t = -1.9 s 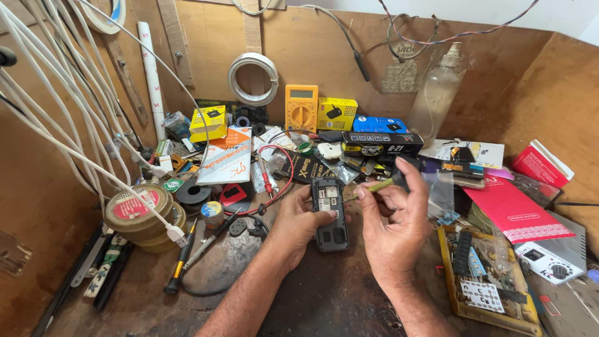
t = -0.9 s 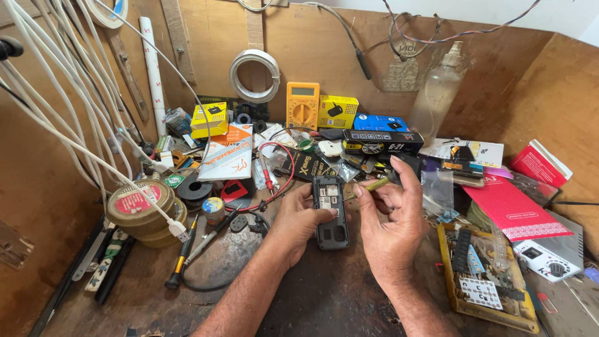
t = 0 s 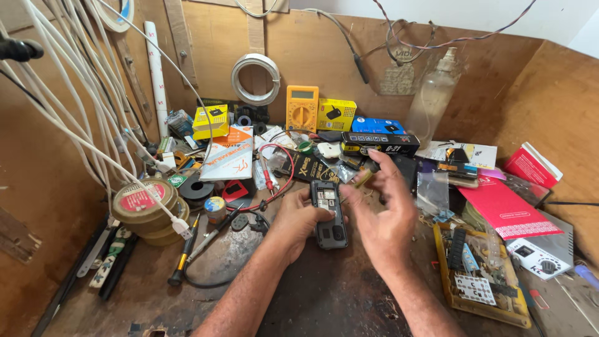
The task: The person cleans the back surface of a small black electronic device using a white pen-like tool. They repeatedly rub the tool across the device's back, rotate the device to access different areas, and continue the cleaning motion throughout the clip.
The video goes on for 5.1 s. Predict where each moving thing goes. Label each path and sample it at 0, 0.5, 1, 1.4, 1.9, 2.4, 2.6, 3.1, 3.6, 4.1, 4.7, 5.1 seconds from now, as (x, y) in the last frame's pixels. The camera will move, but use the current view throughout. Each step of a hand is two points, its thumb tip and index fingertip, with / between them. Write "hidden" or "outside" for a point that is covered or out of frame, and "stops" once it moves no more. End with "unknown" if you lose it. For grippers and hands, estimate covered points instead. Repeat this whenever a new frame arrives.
black mobile phone with open back: (328, 213) (328, 214) (328, 214) (328, 214) (328, 214) (329, 214) (329, 215) (328, 215) (328, 215) (329, 214) (334, 198) (337, 198)
gold screwdriver with black cap: (362, 180) (359, 181) (362, 179) (363, 180) (363, 179) (365, 180) (364, 179) (364, 176) (364, 179) (384, 185) (390, 185) (391, 187)
left hand: (330, 215)/(334, 196) (330, 214)/(334, 198) (330, 214)/(334, 200) (331, 214)/(334, 200) (332, 215)/(335, 199) (331, 214)/(334, 198) (332, 214)/(335, 199) (331, 214)/(334, 198) (330, 215)/(334, 199) (331, 212)/(333, 199) (316, 207)/(336, 186) (313, 207)/(337, 185)
right hand: (346, 188)/(372, 154) (356, 175)/(371, 146) (361, 180)/(375, 147) (365, 182)/(378, 148) (350, 182)/(372, 148) (359, 176)/(377, 145) (356, 181)/(378, 147) (349, 186)/(379, 147) (353, 182)/(374, 147) (385, 186)/(407, 154) (391, 187)/(412, 159) (390, 186)/(413, 159)

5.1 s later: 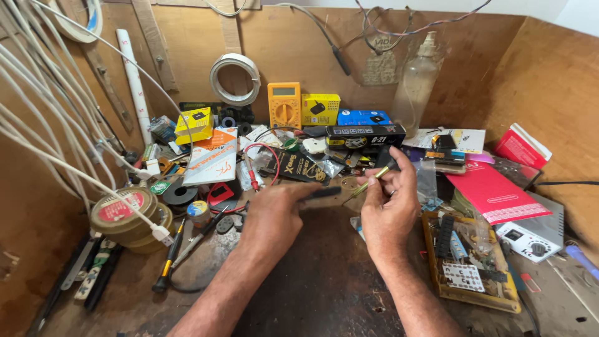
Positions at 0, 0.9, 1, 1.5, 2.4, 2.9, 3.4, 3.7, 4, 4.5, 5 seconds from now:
black mobile phone with open back: (318, 194) (319, 210) (317, 210) (314, 214) (313, 215) stops
gold screwdriver with black cap: (373, 179) (379, 172) (371, 170) (342, 176) (328, 177) stops
left hand: (295, 205)/(318, 181) (309, 208)/(305, 181) (308, 209)/(304, 179) (308, 212)/(301, 180) (305, 213)/(303, 185) (306, 213)/(304, 186) (306, 213)/(303, 188) stops
right hand: (372, 178)/(392, 149) (372, 173)/(407, 145) (363, 172)/(396, 142) (335, 179)/(359, 145) (325, 185)/(338, 149) (320, 181)/(335, 148) (318, 183)/(333, 152) (324, 181)/(338, 146) (312, 186)/(329, 153) (320, 186)/(335, 151) (316, 183)/(334, 150)

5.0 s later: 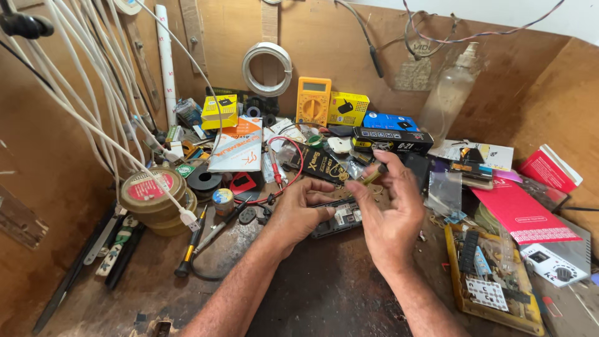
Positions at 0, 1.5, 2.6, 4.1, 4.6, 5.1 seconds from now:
black mobile phone with open back: (338, 218) (340, 215) (340, 217) (340, 204) stops
gold screwdriver with black cap: (367, 179) (367, 180) (369, 180) (369, 164) stops
left hand: (333, 213)/(332, 189) (332, 213)/(333, 192) (334, 213)/(334, 193) (334, 200)/(336, 180) stops
right hand: (353, 182)/(378, 151) (372, 177)/(384, 146) (368, 175)/(380, 149) (362, 164)/(380, 134) (366, 171)/(386, 138) (356, 172)/(380, 140)

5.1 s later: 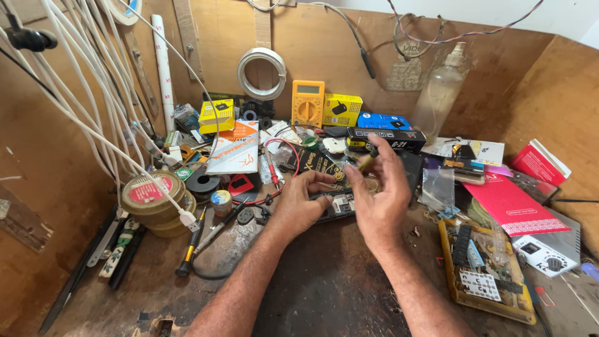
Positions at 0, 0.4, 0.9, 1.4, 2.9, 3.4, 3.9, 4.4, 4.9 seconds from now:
black mobile phone with open back: (335, 205) (336, 204) (337, 204) (336, 190) (325, 173) (333, 189) (340, 208) stops
gold screwdriver with black cap: (361, 166) (365, 165) (367, 168) (402, 170) (388, 172) (402, 171) (386, 170) (368, 171) (368, 169)
left hand: (329, 200)/(331, 181) (329, 200)/(332, 181) (329, 201)/(331, 181) (330, 193)/(331, 169) (311, 174)/(309, 165) (332, 191)/(332, 177) (340, 208)/(333, 170) stops
right hand: (350, 170)/(372, 138) (355, 164)/(372, 138) (371, 167)/(388, 129) (408, 168)/(429, 141) (376, 182)/(400, 146) (391, 171)/(426, 144) (374, 172)/(409, 142) (356, 177)/(381, 147) (352, 180)/(377, 143)

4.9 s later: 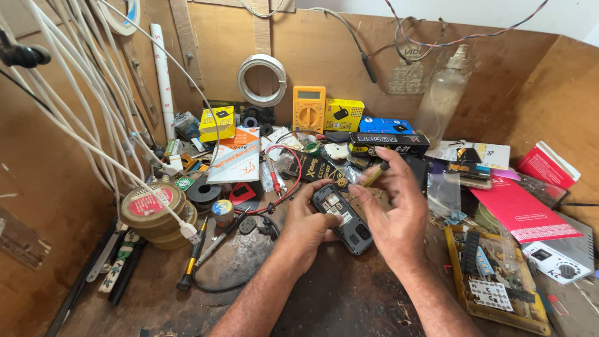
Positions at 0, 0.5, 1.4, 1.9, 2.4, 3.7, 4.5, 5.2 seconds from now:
black mobile phone with open back: (343, 218) (343, 219) (343, 219) (326, 188) (322, 184) (325, 202) (307, 191) (336, 208)
gold screwdriver with black cap: (371, 178) (372, 179) (385, 177) (404, 184) (408, 182) (394, 212) (394, 212) hidden
flat white and blue pry tool: (389, 245) (389, 245) (389, 245) (389, 245) (389, 245) (389, 243) (385, 220) (368, 195)
left hand: (340, 219)/(333, 181) (341, 220)/(334, 182) (342, 220)/(334, 182) (330, 188)/(324, 166) (324, 190)/(334, 175) (322, 196)/(308, 174) (301, 185)/(287, 165) (331, 201)/(324, 173)
right hand: (355, 188)/(380, 151) (365, 176)/(383, 148) (385, 177)/(407, 144) (404, 182)/(424, 154) (404, 178)/(426, 153) (384, 236)/(407, 240) (389, 223)/(393, 223) (376, 195)/(378, 190)

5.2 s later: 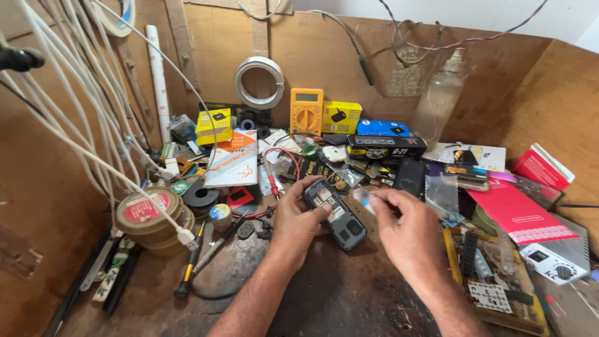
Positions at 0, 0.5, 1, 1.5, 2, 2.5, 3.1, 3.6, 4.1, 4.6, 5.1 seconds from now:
black mobile phone with open back: (334, 214) (336, 216) (332, 214) (339, 219) (336, 217) (339, 221) (340, 232) (335, 201) (316, 209) stops
flat white and blue pry tool: (367, 202) (357, 198) (344, 195) (358, 205) (359, 200) (358, 208) (375, 202) (382, 205) (353, 207) (351, 215) (354, 221)
left hand: (329, 207)/(322, 179) (334, 211)/(327, 180) (334, 211)/(327, 182) (335, 212)/(330, 183) (335, 212)/(328, 182) (335, 214)/(330, 184) (349, 226)/(347, 191) (322, 188)/(323, 185) (305, 188)/(295, 176) (296, 184)/(300, 177) (289, 183)/(300, 178)
right hand: (374, 202)/(376, 197) (349, 198)/(352, 185) (345, 200)/(346, 187) (352, 200)/(348, 194) (350, 198)/(353, 189) (352, 200)/(349, 198) (360, 203)/(365, 214) (363, 201)/(359, 207) (358, 209)/(358, 201) (348, 216)/(350, 207) (345, 218)/(346, 208)

